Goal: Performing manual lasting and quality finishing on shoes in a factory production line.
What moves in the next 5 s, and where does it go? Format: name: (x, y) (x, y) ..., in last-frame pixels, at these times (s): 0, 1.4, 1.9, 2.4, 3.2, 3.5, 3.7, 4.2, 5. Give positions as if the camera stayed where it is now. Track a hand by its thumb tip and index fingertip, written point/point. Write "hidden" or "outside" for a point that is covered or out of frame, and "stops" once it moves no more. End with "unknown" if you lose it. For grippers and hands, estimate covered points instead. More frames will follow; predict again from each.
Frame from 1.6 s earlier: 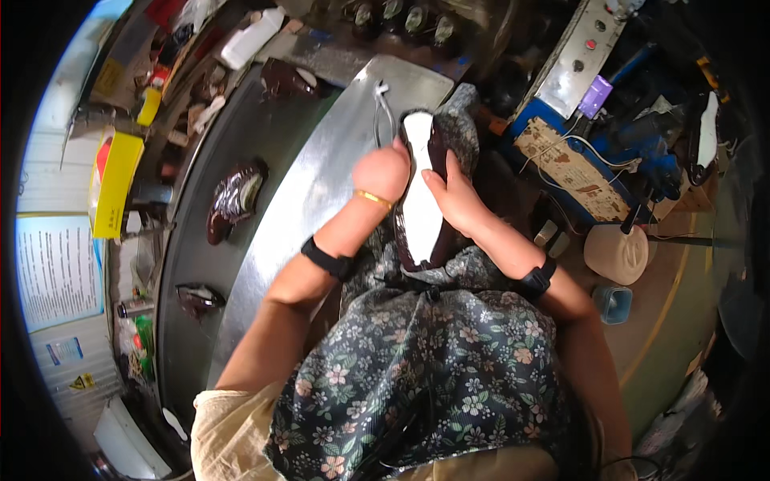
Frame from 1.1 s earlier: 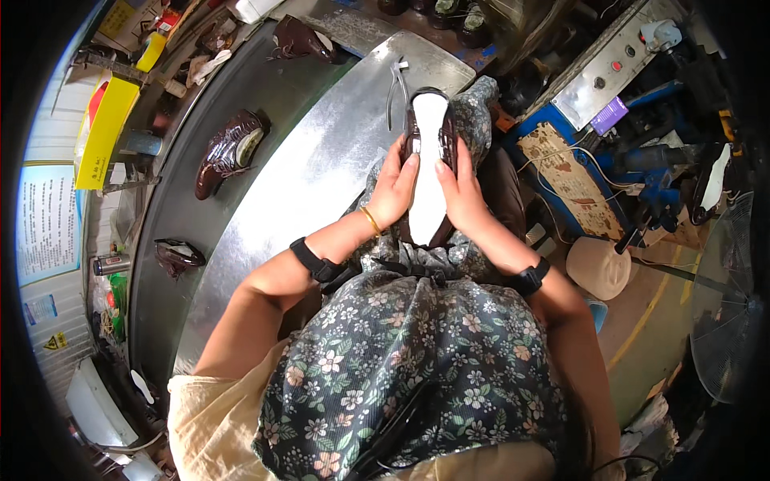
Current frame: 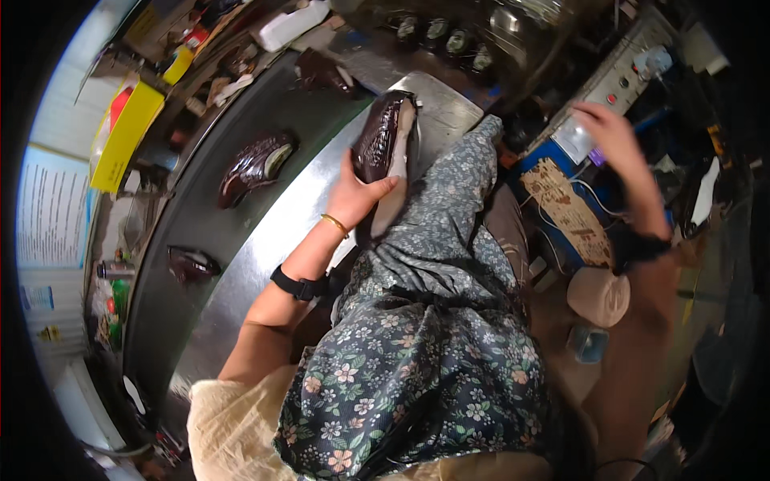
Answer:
dark brown leather shoe with white insole: (387, 156) (368, 137) (368, 137) (368, 137) (355, 113) (405, 125) (526, 129) (716, 192) (709, 192)
dark brown leather shoe with white insole: (700, 196) (486, 246) (368, 63) (374, 29) stops
left hand: (395, 185)/(360, 151) (450, 205)/(448, 183) (363, 178)/(351, 163) (287, 78)/(309, 59) (369, 137)/(335, 97) (419, 138)/(392, 107) (486, 171)/(489, 137) (425, 214)/(429, 201) (444, 224)/(451, 211)
right hand: (579, 116)/(577, 105) (547, 255)/(521, 238) (400, 24)/(396, 30) (360, 70)/(349, 76) (405, 208)/(404, 194) (417, 201)/(442, 153) (530, 191)/(545, 139) (710, 210)/(726, 201) (690, 206)/(711, 196)

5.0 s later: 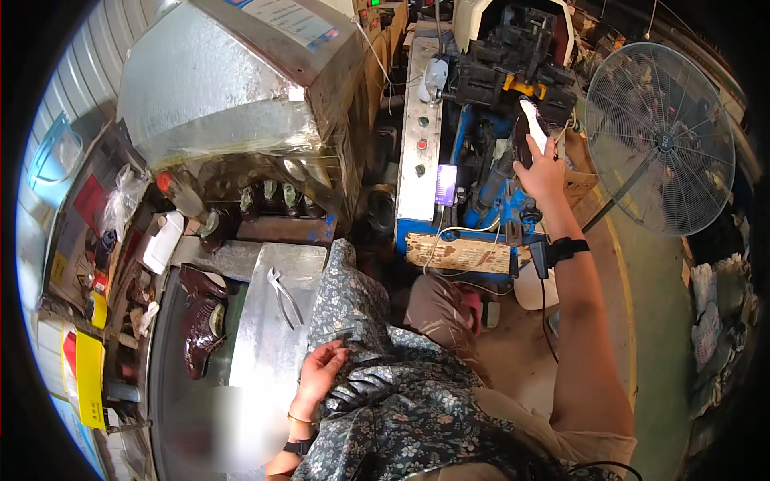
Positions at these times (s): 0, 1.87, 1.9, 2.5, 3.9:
dark brown leather shoe with white insole: (531, 132) (476, 146) stops
dark brown leather shoe with white insole: (203, 333) (345, 343) (348, 342) (354, 325) (334, 346)
left hand: (342, 356)/(342, 343) (305, 279)/(330, 279) (315, 271)/(339, 276) (325, 284)/(319, 268) (313, 319)/(309, 314)
right hand: (520, 165)/(531, 136) (318, 316)/(316, 286) (320, 312)/(321, 281) (355, 304)/(354, 316) (324, 326)/(336, 309)

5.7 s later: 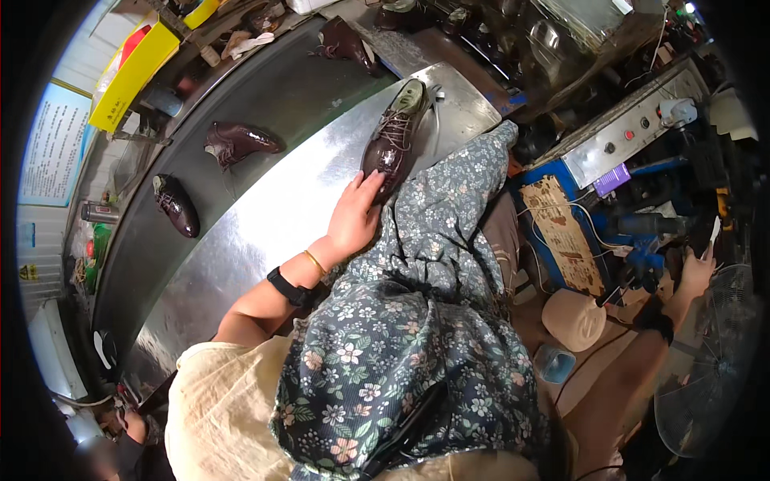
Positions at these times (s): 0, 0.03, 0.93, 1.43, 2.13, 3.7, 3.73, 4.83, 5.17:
dark brown leather shoe with white insole: (710, 238) (711, 237) (462, 177) (498, 142) (475, 52) stops
dark brown leather shoe with white insole: (395, 138) (395, 137) (417, 109) (403, 131) (630, 198) (710, 248) (712, 250) (722, 234) (722, 234)
dark brown leather shoe with white insole: (348, 43) (348, 43) (348, 43) (348, 43) (348, 43) (348, 43) (348, 43) (347, 50) (460, 118)
left hand: (374, 208)/(384, 175) (378, 206)/(385, 175) (460, 122)/(475, 132) (415, 137)/(394, 109) (469, 227)/(491, 200) (452, 244)/(457, 228) (453, 246)/(459, 230) (357, 61)/(361, 63) (408, 186)/(419, 155)
right hand: (692, 248)/(712, 241) (693, 249)/(714, 242) (554, 222)/(543, 166) (548, 162)/(530, 144) (618, 242)/(643, 208) (682, 251)/(707, 248) (682, 252)/(707, 250) (694, 234)/(700, 218) (530, 106)/(539, 82)

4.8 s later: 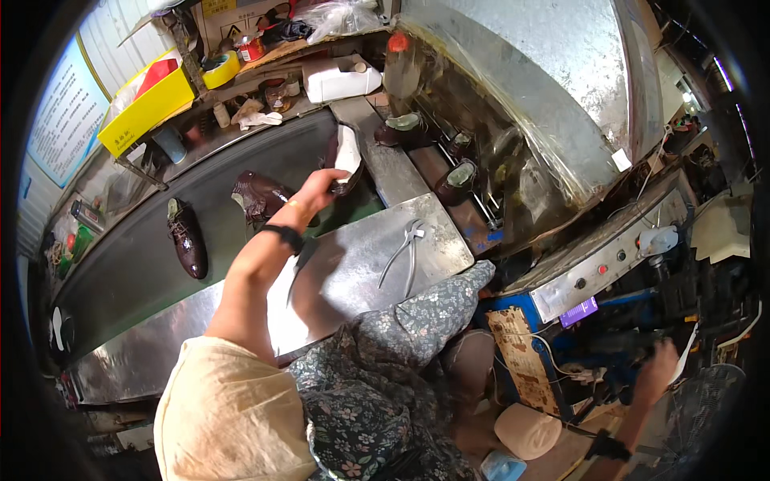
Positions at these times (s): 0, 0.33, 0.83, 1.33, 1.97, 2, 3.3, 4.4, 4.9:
dark brown leather shoe with white insole: (682, 352) (682, 352) (682, 352) (682, 352) (682, 352) (682, 352) (682, 352) (666, 367) (409, 325)
dark brown leather shoe with white insole: (343, 159) (425, 278) (411, 378) (418, 358) (423, 355) (425, 357) (407, 343) (364, 266) (359, 282)
left hand: (349, 173)/(353, 175) (367, 330)/(384, 298) (447, 300)/(453, 315) (436, 319)/(441, 300) (441, 323)/(446, 300) (441, 318)/(447, 301) (438, 280)/(421, 282) (327, 316)/(318, 284) (380, 254)/(428, 257)
right hand: (652, 362)/(661, 347) (496, 273)/(512, 245) (429, 337)/(441, 319) (464, 350)/(443, 349) (437, 344)/(443, 332) (438, 347)/(443, 333) (452, 278)/(456, 275) (643, 377)/(668, 372) (418, 374)/(476, 336)

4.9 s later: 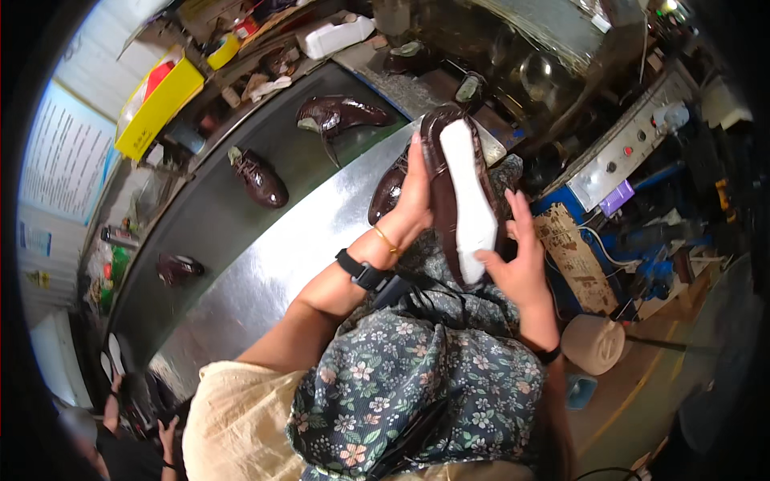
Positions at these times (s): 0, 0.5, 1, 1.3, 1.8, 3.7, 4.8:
dark brown leather shoe with white insole: (461, 195) (507, 294) (504, 112) stops
dark brown leather shoe with white insole: (390, 190) (390, 190) (429, 184) (544, 235) (724, 246) (703, 254) (703, 254)
dark brown leather shoe with white insole: (339, 114) (339, 114) (339, 114) (339, 114) (339, 114) (381, 102) (488, 239)
left hand: (414, 138)/(458, 139) (463, 190)/(453, 154) (413, 159)/(419, 158) (489, 248)/(492, 221) (452, 248)/(458, 242) (371, 132)/(379, 130) (504, 199)/(492, 178)
right hand: (482, 247)/(526, 191) (572, 308)/(547, 284) (454, 181)/(467, 150) (562, 268)/(566, 226) (708, 264)/(727, 253) (607, 211)/(606, 202) (496, 240)/(502, 223)

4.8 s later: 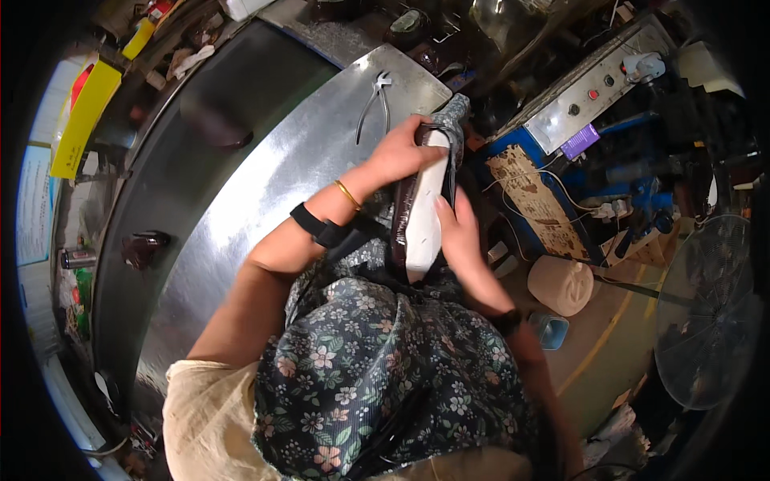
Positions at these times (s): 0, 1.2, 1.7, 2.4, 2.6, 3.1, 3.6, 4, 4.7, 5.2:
dark brown leather shoe with white insole: (422, 204) (422, 201) (411, 210) (402, 255) (405, 249) (420, 256) (430, 247) (429, 248) (409, 255) (412, 263)
metal lasting pliers: (378, 101) (378, 101) (378, 101) (390, 99) (477, 128) (480, 258) (451, 242) (459, 241) (444, 260) (484, 287)
left hand: (447, 150)/(434, 127) (398, 122)/(422, 130) (415, 205)/(401, 170) (423, 242)/(402, 223) (413, 234)/(396, 217) (424, 222)/(407, 222) (404, 254)/(394, 225) (416, 254)/(407, 226) (421, 227)/(431, 247) (437, 254)/(431, 233)
right hand: (442, 196)/(448, 176) (429, 175)/(423, 172) (424, 174)/(441, 157) (396, 124)/(403, 115) (468, 150)/(465, 158) (472, 291)/(476, 297) (458, 271)/(470, 285) (464, 274)/(471, 285) (440, 283)/(452, 281) (485, 329)/(482, 314)

